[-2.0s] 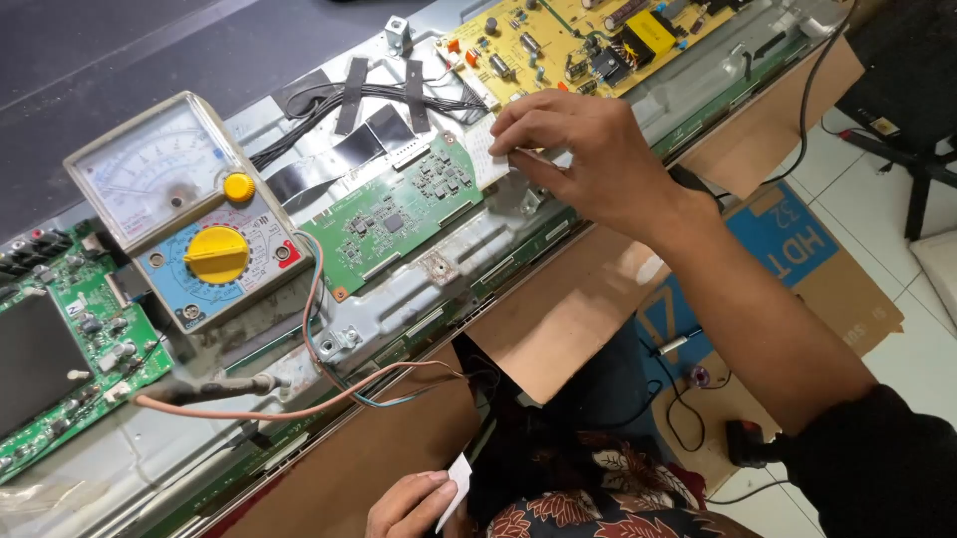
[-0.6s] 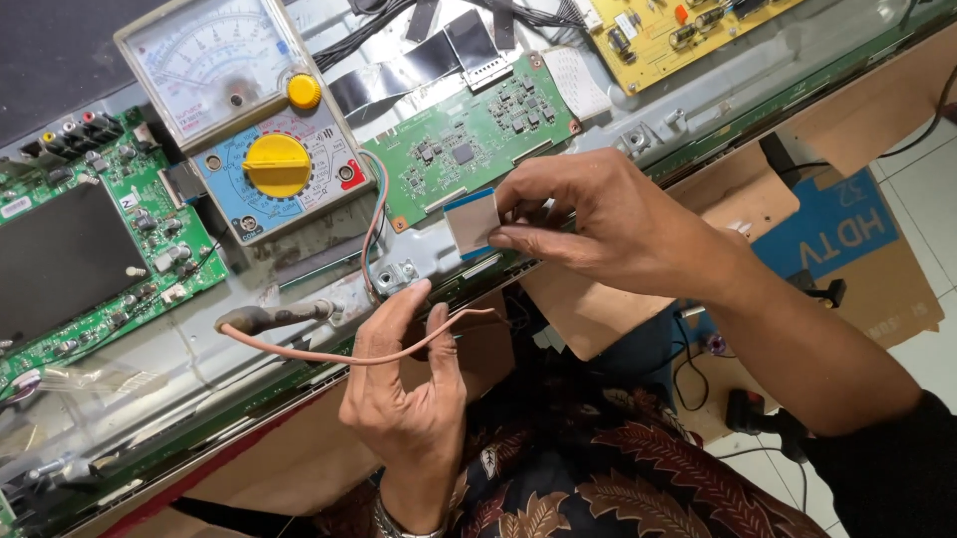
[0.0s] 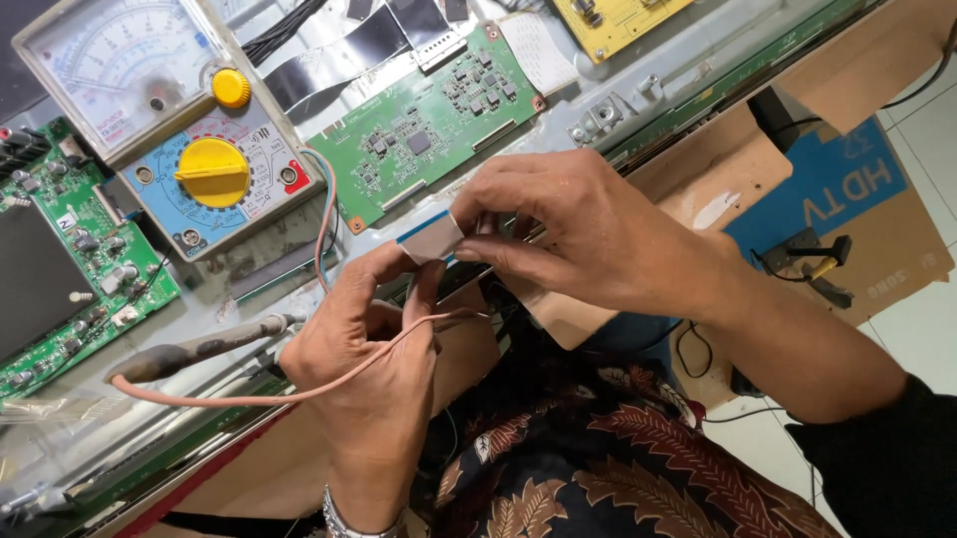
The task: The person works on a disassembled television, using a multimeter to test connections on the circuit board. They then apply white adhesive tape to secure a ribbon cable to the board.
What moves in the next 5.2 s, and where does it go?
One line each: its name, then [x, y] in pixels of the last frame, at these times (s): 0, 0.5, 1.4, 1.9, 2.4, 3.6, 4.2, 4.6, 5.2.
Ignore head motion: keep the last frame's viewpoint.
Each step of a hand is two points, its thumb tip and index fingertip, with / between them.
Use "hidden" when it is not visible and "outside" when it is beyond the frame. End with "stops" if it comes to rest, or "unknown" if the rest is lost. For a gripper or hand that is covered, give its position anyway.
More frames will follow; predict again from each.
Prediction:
white ribbon cable with blue ends: [431, 241] [428, 244] [436, 258] [436, 259] [439, 256] [442, 257] [446, 255] [439, 246] [430, 244]
left hand: [433, 267]/[415, 257] [421, 267]/[407, 270] [427, 271]/[418, 274] [424, 270]/[422, 270] [423, 270]/[424, 267] [436, 267]/[444, 249] [427, 261]/[450, 246] [427, 263]/[423, 265] [416, 273]/[403, 261]
right hand: [459, 258]/[462, 233] [499, 282]/[497, 240] [502, 280]/[502, 242] [503, 277]/[502, 242] stops

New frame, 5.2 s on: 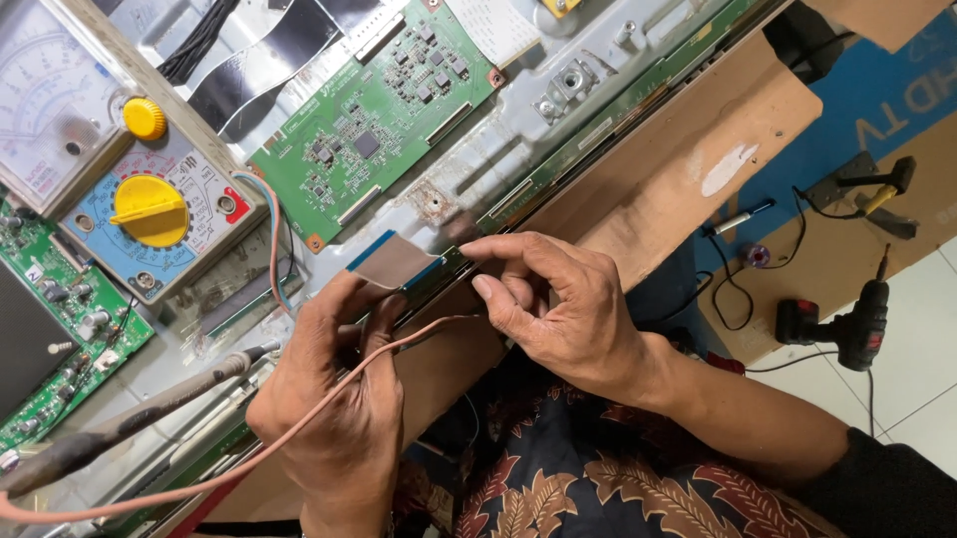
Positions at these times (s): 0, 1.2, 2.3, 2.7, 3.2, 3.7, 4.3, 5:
white ribbon cable with blue ends: [395, 262] [404, 236] [387, 242] [387, 239] [390, 247] [386, 237] [361, 253] [360, 229]
left hand: [384, 293]/[364, 286] [356, 312]/[365, 317] [401, 306]/[372, 299] [401, 301]/[367, 301] [394, 295]/[370, 302] [378, 303]/[371, 303] [323, 329]/[320, 291] [358, 296]/[354, 247]
right hand: [478, 281]/[469, 247] [426, 277]/[408, 264] [421, 267]/[423, 248] [420, 264]/[425, 251] [429, 276]/[445, 264] [437, 270]/[434, 261] [377, 277]/[396, 217] [374, 245]/[373, 190]

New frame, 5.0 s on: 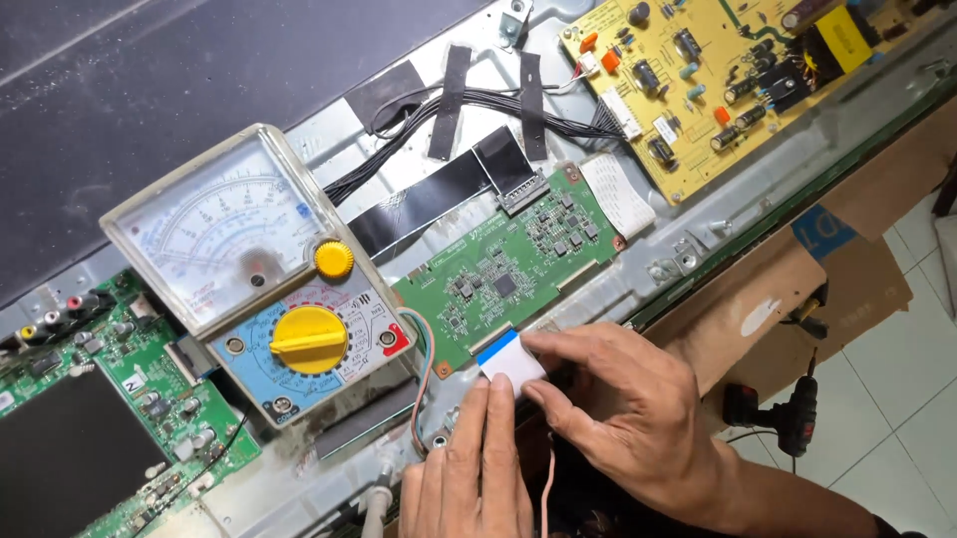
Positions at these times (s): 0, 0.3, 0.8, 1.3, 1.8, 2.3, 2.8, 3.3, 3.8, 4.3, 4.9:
white ribbon cable with blue ends: [511, 366] [512, 377] [534, 403] [523, 382] [518, 372] [514, 372] [511, 370] stops
left hand: [507, 430]/[498, 379] [508, 425]/[501, 382] [539, 442]/[532, 417] [498, 455]/[510, 399] [498, 444]/[502, 386] [526, 435]/[496, 371] [520, 426]/[495, 368] [491, 422]/[493, 366] [494, 416]/[494, 364] [497, 407]/[494, 365] [495, 402]/[492, 360]
right hand: [528, 384]/[534, 335] [529, 385]/[531, 338] [501, 342]/[498, 327] [545, 366]/[546, 323] [536, 383]/[547, 329] [536, 382]/[536, 335] [535, 376]/[534, 332] [535, 373]/[531, 329] [535, 371]/[531, 327] [534, 373]/[530, 329] [530, 372]/[533, 352]

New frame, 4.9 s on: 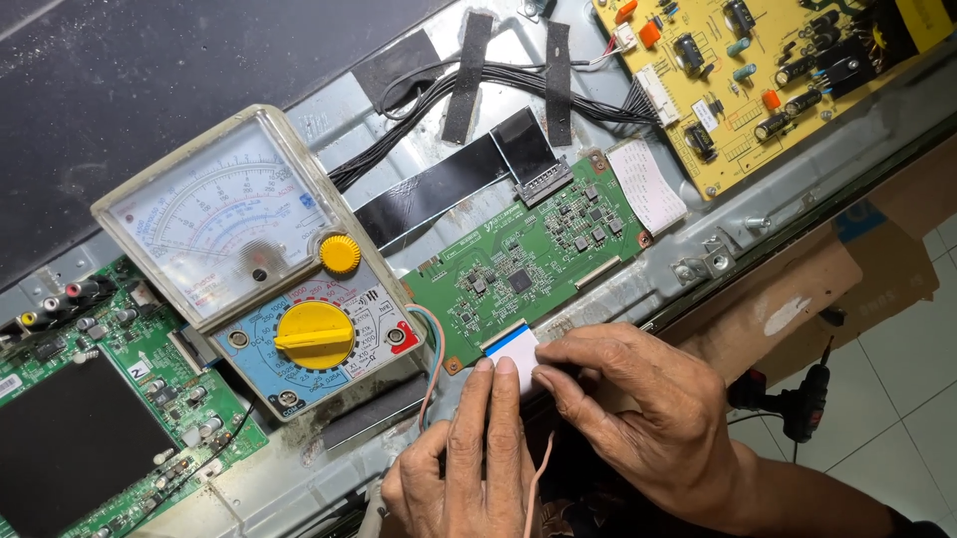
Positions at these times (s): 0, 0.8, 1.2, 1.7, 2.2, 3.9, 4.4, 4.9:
left hand: [504, 402]/[502, 358] [547, 442]/[519, 392] [560, 443]/[516, 384] [563, 441]/[512, 374] [570, 436]/[515, 375] unknown
right hand: [542, 372]/[546, 352] [540, 370]/[547, 354] [545, 372]/[548, 337] [549, 374]/[539, 337] [549, 359]/[511, 321] [617, 394]/[602, 377] [666, 443]/[644, 426] [585, 470]/[560, 440]

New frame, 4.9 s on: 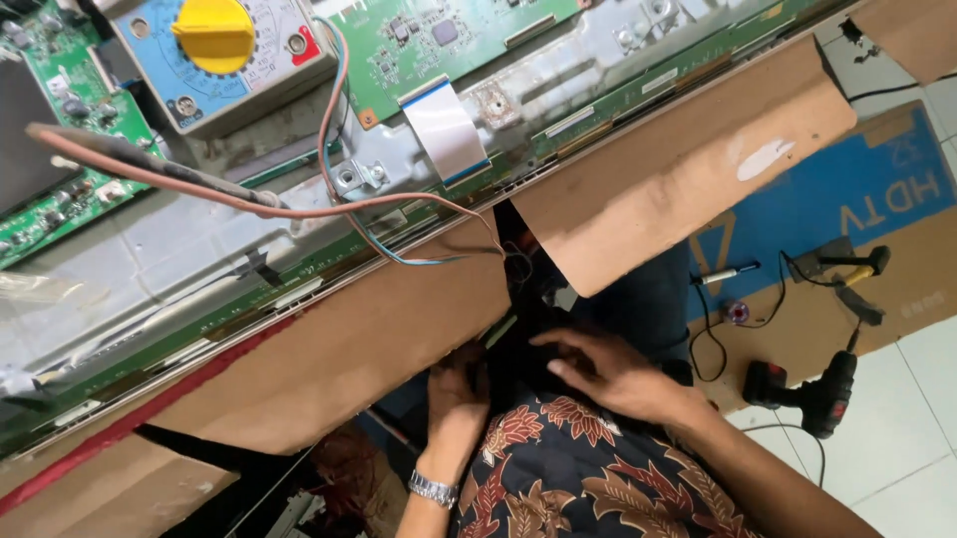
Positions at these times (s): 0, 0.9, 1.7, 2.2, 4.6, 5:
red-tipped multimeter probe: hidden hidden [622, 331] hidden [518, 276] [558, 198]
left hand: [478, 371]/[487, 354] [493, 402]/[494, 387] [669, 429]/[684, 410] [618, 386]/[623, 357] [576, 423]/[572, 355] unknown
right hand: [551, 370]/[531, 347] [547, 382]/[538, 393] [624, 347]/[635, 383] [684, 310]/[660, 266] [591, 318]/[551, 314] [605, 277]/[575, 272]

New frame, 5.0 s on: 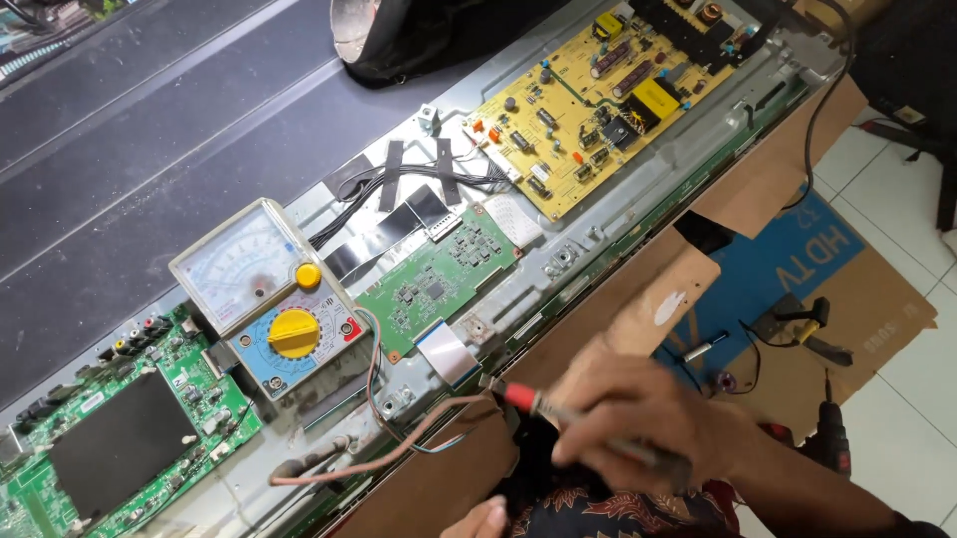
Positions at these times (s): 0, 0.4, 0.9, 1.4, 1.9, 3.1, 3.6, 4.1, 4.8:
white ribbon cable with blue ends: [513, 218] [513, 218] [513, 218] [513, 218] [508, 215] [565, 516] [522, 494] [524, 486] [548, 454]
red-tipped multimeter probe: [538, 403] [459, 537] outside outside outside outside outside outside [503, 517]
right hand: [580, 453]/[561, 452] outside/[531, 536] [620, 305]/[613, 283] [536, 246]/[521, 234] [513, 255]/[506, 202] [639, 438]/[627, 423] [578, 389]/[575, 375] [605, 399]/[599, 387] [620, 466]/[603, 456]

